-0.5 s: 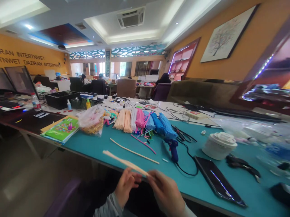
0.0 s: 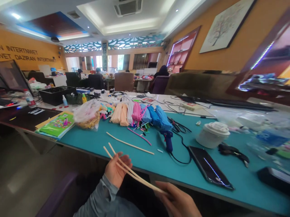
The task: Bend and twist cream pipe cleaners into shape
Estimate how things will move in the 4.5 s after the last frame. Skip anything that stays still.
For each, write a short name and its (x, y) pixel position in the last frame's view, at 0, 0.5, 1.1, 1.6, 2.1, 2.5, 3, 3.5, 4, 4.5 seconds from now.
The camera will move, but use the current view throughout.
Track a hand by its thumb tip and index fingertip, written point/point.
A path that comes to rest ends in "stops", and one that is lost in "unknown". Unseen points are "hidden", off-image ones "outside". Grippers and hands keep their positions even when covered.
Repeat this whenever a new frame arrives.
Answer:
cream pipe cleaner: (134, 173) (146, 189) (153, 204) (149, 195) (149, 210) (144, 216) (137, 196) (139, 195) (142, 197) (137, 190)
cream pipe cleaner: (131, 175) (143, 189) (138, 208) (137, 207) (138, 212) (135, 210) (133, 206) (133, 205) (131, 199) (132, 202)
left hand: (119, 152)/(121, 153) (123, 162)/(125, 163) (129, 172)/(134, 178) (128, 172)/(132, 177) (131, 176)/(135, 179) (129, 174)/(133, 175) (129, 173)/(134, 176) (129, 172)/(133, 180) (127, 165)/(127, 170) (123, 161)/(124, 167)
right hand: (157, 189)/(153, 183) (180, 181)/(174, 182) (179, 179)/(169, 177) (166, 187)/(159, 184) (158, 184)/(147, 194) (144, 191)/(139, 205) (138, 195)/(137, 215) (139, 194)/(136, 213) (147, 195)/(143, 190) (147, 199)/(146, 203)

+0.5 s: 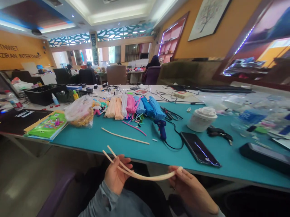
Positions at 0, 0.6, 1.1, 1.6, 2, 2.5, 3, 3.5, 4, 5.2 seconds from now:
cream pipe cleaner: (143, 178) (150, 191) (146, 183) (146, 197) (142, 204) (135, 186) (137, 185) (139, 186) (134, 180) (133, 175)
cream pipe cleaner: (140, 178) (136, 196) (135, 195) (136, 200) (133, 199) (131, 196) (131, 195) (129, 190) (131, 192) (131, 200)
left hand: (119, 155)/(122, 156) (126, 164)/(131, 169) (125, 164)/(129, 168) (128, 168)/(132, 170) (126, 166)/(130, 166) (126, 165)/(131, 167) (125, 164)/(130, 171) (123, 157)/(124, 162) (119, 154)/(121, 160) (116, 157)/(119, 160)
right hand: (174, 166)/(169, 167) (173, 165)/(164, 163) (161, 174)/(155, 171) (153, 172)/(144, 182) (141, 181)/(137, 193) (135, 185)/(135, 203) (136, 183)/(135, 201) (144, 183)/(140, 179) (144, 187)/(144, 191) (148, 182)/(144, 176)

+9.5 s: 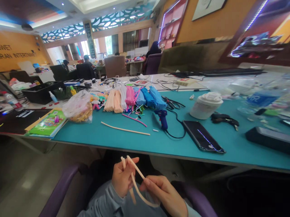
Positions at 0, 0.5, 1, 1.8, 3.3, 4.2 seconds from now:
cream pipe cleaner: (130, 187) (127, 182) (126, 180) (126, 179) (127, 178) (123, 173)
cream pipe cleaner: (150, 203) (144, 186) (136, 171) (133, 167) (130, 165) (125, 172)
left hand: (131, 160)/(138, 159) (122, 152)/(127, 156) (118, 151)/(121, 153) (116, 150)/(119, 150) (115, 150)/(119, 150) (114, 147)/(116, 151)
right hand: (142, 176)/(142, 194) (143, 174)/(138, 167) (144, 176)/(146, 181) (147, 175)/(146, 169) (148, 171)/(148, 178) (142, 139)/(139, 138)

